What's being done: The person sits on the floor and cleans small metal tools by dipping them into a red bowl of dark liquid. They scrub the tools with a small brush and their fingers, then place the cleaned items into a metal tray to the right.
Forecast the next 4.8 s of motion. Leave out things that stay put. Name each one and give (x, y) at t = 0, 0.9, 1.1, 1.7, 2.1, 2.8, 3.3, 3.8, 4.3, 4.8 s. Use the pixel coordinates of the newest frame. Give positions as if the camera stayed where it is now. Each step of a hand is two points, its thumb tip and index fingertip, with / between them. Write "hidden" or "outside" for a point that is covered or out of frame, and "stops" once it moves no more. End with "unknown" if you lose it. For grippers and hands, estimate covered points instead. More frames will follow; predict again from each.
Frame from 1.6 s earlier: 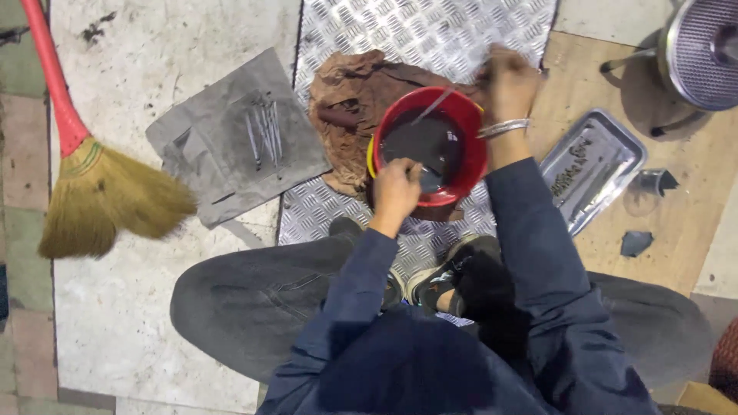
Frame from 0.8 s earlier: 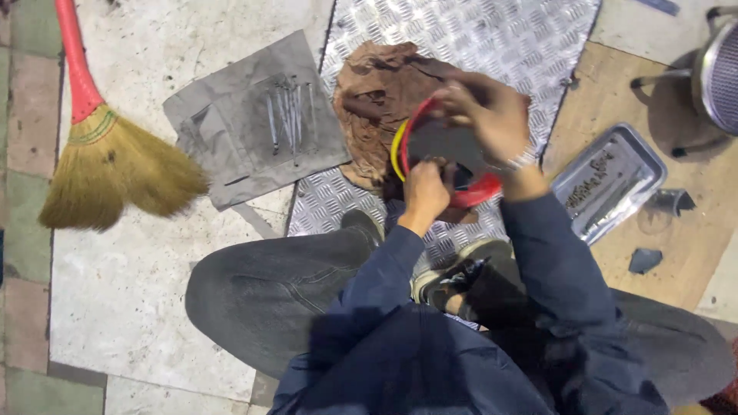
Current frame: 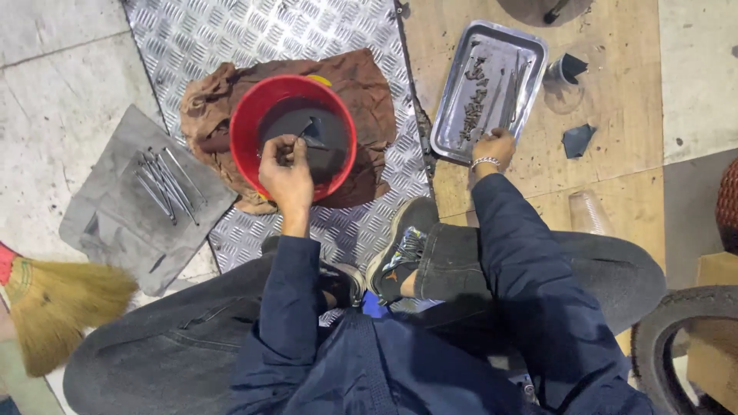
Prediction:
thin metal spoke: hidden hidden (413, 103) (337, 144) hidden hidden (309, 160) (288, 139) (304, 172) (292, 164)
dark sandpaper scrap: (311, 133) (414, 184) (365, 188) hidden hidden hidden hidden hidden hidden hidden
folded reddish-brown sandpaper: (214, 143) (214, 143) (214, 143) (229, 145) (187, 142) (229, 156) (271, 171) (265, 163) (255, 177) (235, 176)
left hand: (300, 142)/(294, 143) (401, 195)/(398, 191) (364, 203)/(363, 197) (248, 155)/(229, 137) (220, 138)/(207, 133) (312, 166)/(308, 156) (286, 155)/(288, 155) (254, 154)/(277, 146) (297, 157)/(287, 159) (266, 154)/(268, 158)
right hand: (488, 137)/(492, 134) (450, 102)/(440, 89) (408, 113)/(400, 111) (344, 161)/(345, 153) (341, 153)/(347, 142) (344, 171)/(349, 167) (321, 177)/(317, 177) (314, 172)/(308, 179) (316, 182)/(318, 178) (314, 176)/(317, 174)

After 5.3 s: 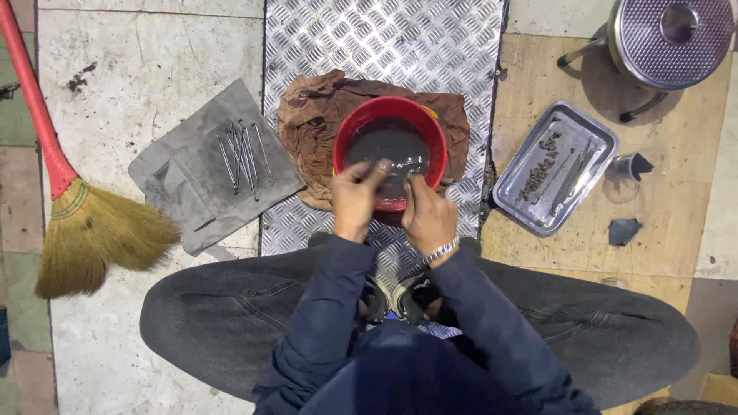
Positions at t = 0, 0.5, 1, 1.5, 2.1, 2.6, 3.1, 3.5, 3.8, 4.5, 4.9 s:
red plastic bowl: (390, 151) (390, 151) (390, 151) (390, 151) (396, 198) (396, 185) stops
thin metal spoke: (392, 171) (402, 188) (385, 173) (384, 183) (392, 226) (393, 185) (389, 186) (396, 194) (395, 196) (401, 189) (399, 189)
folded reddish-brown sandpaper: (369, 172) (385, 180) (365, 166) (366, 176) (372, 212) (381, 194) (360, 176) (379, 186) (374, 182) (393, 187) (388, 187)
left hand: (387, 164)/(384, 171) (404, 177)/(397, 176) (378, 166)/(368, 165) (376, 176)/(369, 177) (383, 212)/(372, 211) (392, 188)/(388, 188) (369, 171)/(371, 174) (392, 185)/(389, 184) (386, 178)/(385, 179) (408, 182)/(406, 191) (401, 184)/(395, 182)
right hand: (408, 185)/(407, 184) (413, 196)/(411, 191) (399, 188)/(398, 192) (399, 198)/(396, 204) (403, 235)/(401, 241) (414, 209)/(409, 207) (414, 209)/(407, 210) (417, 206)/(409, 208) (415, 211)/(405, 228) (429, 204)/(423, 221) (420, 208)/(411, 218)

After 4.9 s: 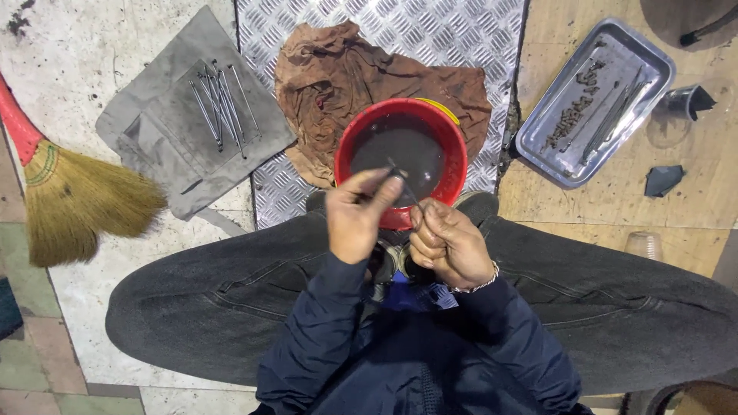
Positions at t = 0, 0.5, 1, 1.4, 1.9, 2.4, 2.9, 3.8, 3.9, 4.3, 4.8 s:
folded reddish-brown sandpaper: (389, 182) (370, 180) (381, 187) (364, 178) (374, 179) (396, 192) (375, 179) (376, 182) (382, 188) (382, 176) (378, 173)
left hand: (405, 181)/(398, 174) (388, 178)/(378, 171) (398, 182)/(391, 177) (376, 171)/(370, 165) (387, 173)/(378, 165) (405, 185)/(399, 180) (382, 171)/(375, 164) (380, 173)/(375, 167) (389, 176)/(384, 170) (389, 166)/(383, 162) (383, 159)/(377, 156)
right hand: (430, 206)/(417, 218) (419, 220)/(401, 222) (425, 209)/(410, 220) (423, 212)/(410, 223) (432, 210)/(429, 228) (435, 210)/(439, 229) (430, 214)/(435, 232) (428, 211)/(444, 241) (429, 207)/(444, 236) (424, 197)/(438, 224) (420, 201)/(433, 229)

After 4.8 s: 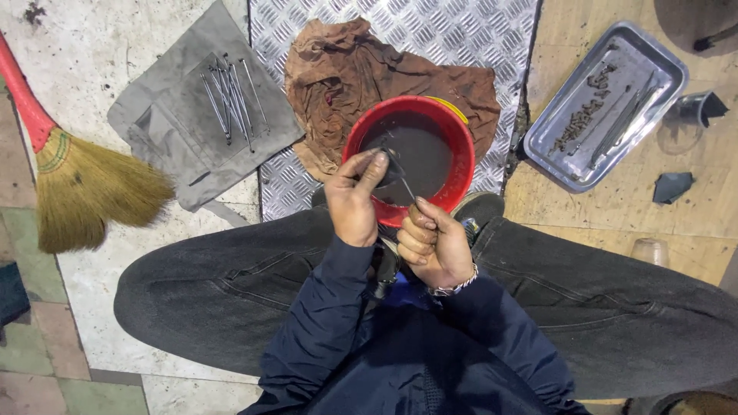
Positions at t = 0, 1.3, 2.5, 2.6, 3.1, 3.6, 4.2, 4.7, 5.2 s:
thin metal spoke: (402, 178) (400, 174) (386, 158) (389, 151) (391, 168) (385, 170) (380, 169) (385, 163) (387, 159)
folded reddish-brown sandpaper: (382, 168) (380, 166) (372, 174) (385, 181) (371, 168) (359, 158) (350, 161) (370, 170) (386, 181)
left hand: (387, 155)/(382, 152) (382, 154)/(379, 151) (387, 163)/(383, 162) (397, 167)/(390, 166) (386, 161)/(375, 155) (370, 151)/(361, 148) (360, 153)/(350, 147) (380, 161)/(372, 154) (394, 171)/(388, 168)
right hand: (424, 197)/(436, 226) (418, 198)/(428, 229) (420, 197)/(414, 189) (422, 193)/(416, 183) (421, 197)/(414, 188) (413, 203)/(407, 188) (415, 199)/(403, 190) (415, 198)/(414, 194) (419, 198)/(417, 195)

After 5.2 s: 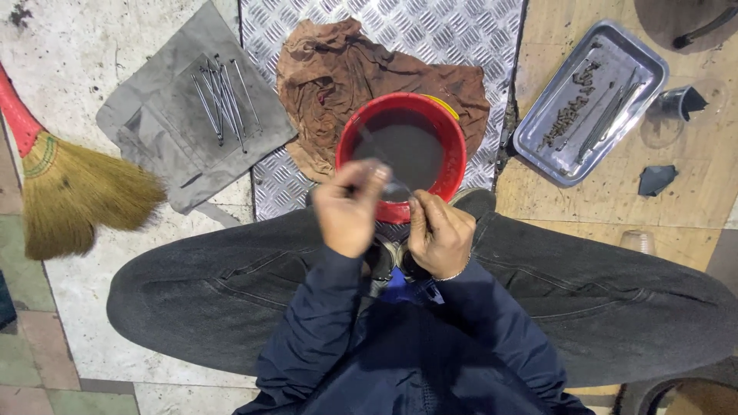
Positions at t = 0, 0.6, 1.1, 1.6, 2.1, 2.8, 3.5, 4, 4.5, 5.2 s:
thin metal spoke: (382, 159) (382, 174) (379, 178) (379, 161) (376, 178) (380, 158) (381, 165) (379, 176) (379, 171) (372, 174)
folded reddish-brown sandpaper: (381, 181) (365, 172) (345, 166) (369, 178) (347, 170) (375, 182) (376, 180) (354, 172) (359, 169) (341, 163)
left hand: (389, 171)/(382, 168) (375, 166)/(368, 160) (354, 156)/(346, 151) (383, 172)/(373, 166) (353, 156)/(347, 152) (391, 174)/(381, 166) (389, 170)/(380, 162) (369, 161)/(361, 156) (372, 162)/(364, 155) (350, 155)/(344, 147)
right hand: (414, 197)/(411, 194) (410, 202)/(404, 196) (409, 204)/(405, 197) (411, 202)/(408, 193) (404, 204)/(399, 196) (408, 200)/(405, 192) (410, 201)/(405, 196) (404, 204)/(396, 199) stops

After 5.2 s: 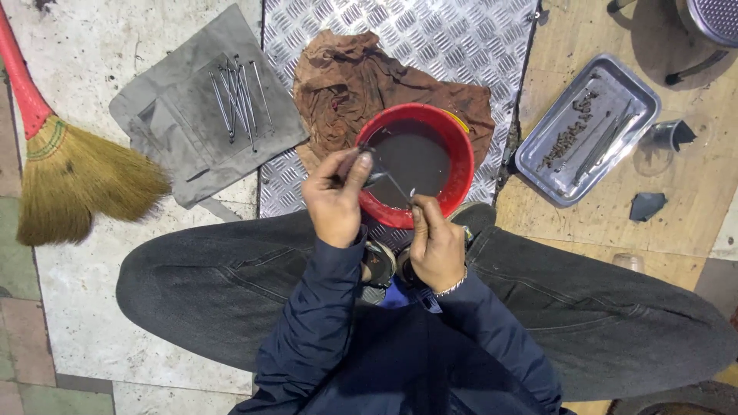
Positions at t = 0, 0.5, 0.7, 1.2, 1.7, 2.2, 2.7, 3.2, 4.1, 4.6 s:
thin metal spoke: (390, 179) (401, 166) (404, 180) (405, 162) (406, 182) (404, 179) (409, 164) (408, 186) (421, 159) (427, 147)
folded reddish-brown sandpaper: (361, 166) (396, 184) (388, 178) (401, 188) (378, 169) (374, 163) (408, 192) (396, 184) (391, 155) (389, 143)
left hand: (371, 158)/(365, 151) (408, 177)/(400, 168) (398, 176)/(390, 167) (413, 183)/(406, 173) (390, 165)/(384, 157) (383, 161)/(375, 150) (418, 185)/(417, 168) (407, 179)/(407, 162) (397, 171)/(392, 146) (410, 144)/(391, 135)
right hand: (418, 208)/(408, 203) (426, 202)/(415, 196) (426, 206)/(417, 197) (433, 201)/(418, 211) (439, 199)/(427, 214) (444, 197)/(436, 217) (434, 212)/(420, 226) (431, 203)/(389, 155) (428, 178)/(435, 174) (441, 188)/(431, 193)

